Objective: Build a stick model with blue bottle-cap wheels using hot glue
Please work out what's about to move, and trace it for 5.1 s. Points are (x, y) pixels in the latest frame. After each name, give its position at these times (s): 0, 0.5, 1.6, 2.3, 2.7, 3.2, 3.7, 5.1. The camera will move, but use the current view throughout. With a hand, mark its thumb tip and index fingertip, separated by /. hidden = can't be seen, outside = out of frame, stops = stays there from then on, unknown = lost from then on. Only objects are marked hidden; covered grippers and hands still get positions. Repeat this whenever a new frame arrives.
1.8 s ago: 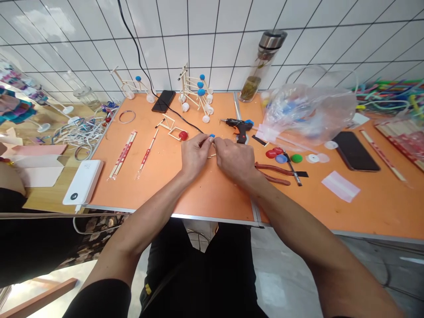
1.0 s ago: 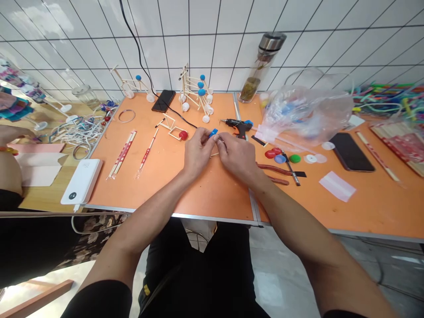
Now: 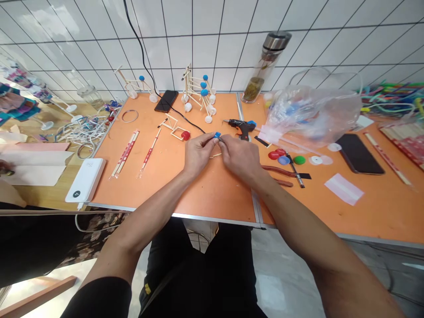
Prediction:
left hand: (219, 138)/(220, 135) (220, 136)/(221, 132) (218, 130)/(220, 125) (217, 130)/(220, 124) (216, 135)/(218, 129) (222, 133)/(221, 129) (220, 133)/(217, 134) (220, 132)/(220, 129)

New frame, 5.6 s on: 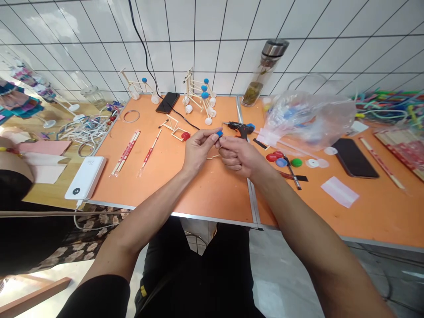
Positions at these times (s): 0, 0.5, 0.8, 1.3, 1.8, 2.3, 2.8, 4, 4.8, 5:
left hand: (220, 135)/(220, 131) (220, 135)/(217, 132) (219, 133)/(213, 135) (220, 136)/(218, 131) (220, 134)/(218, 129) (222, 134)/(224, 127) (217, 134)/(217, 130) (218, 135)/(216, 133) stops

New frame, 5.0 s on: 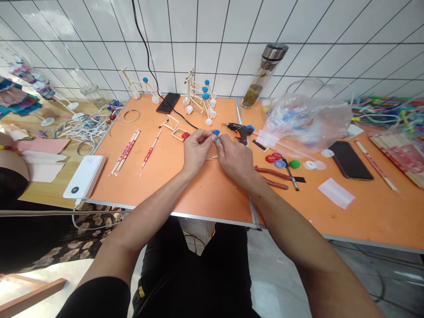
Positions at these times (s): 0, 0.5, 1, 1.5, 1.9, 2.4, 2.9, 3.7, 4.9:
left hand: (221, 135)/(215, 136) (222, 137)/(220, 135) (223, 133)/(218, 133) (222, 135)/(214, 140) (217, 133)/(214, 132) (205, 127)/(206, 129) (210, 128)/(209, 131) (217, 132)/(214, 131) (221, 135)/(215, 137)

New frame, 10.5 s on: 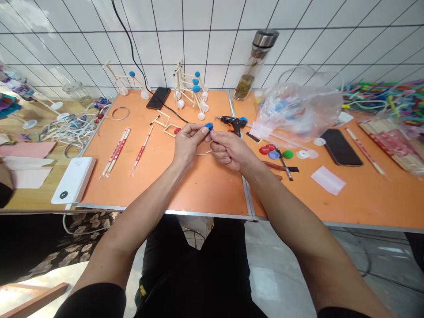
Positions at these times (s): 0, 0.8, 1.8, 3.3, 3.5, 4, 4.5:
blue bottle cap: (209, 126) (193, 121) (209, 125) (210, 123) (208, 126) (211, 123) (206, 122)
small metal scissors: (211, 135) (198, 160) (213, 130) (215, 129) (211, 132) (219, 136) (214, 135)
left hand: (209, 125)/(203, 129) (187, 120)/(191, 111) (206, 125)/(207, 122) (212, 126)/(209, 122) (210, 127)/(208, 125) (213, 123)/(205, 125) (207, 119)/(201, 121)
right hand: (205, 132)/(208, 142) (202, 162)/(203, 165) (216, 135)/(218, 137) (208, 128)/(211, 141) (211, 136)/(212, 137) (211, 127)/(214, 141) (210, 137)/(218, 145)

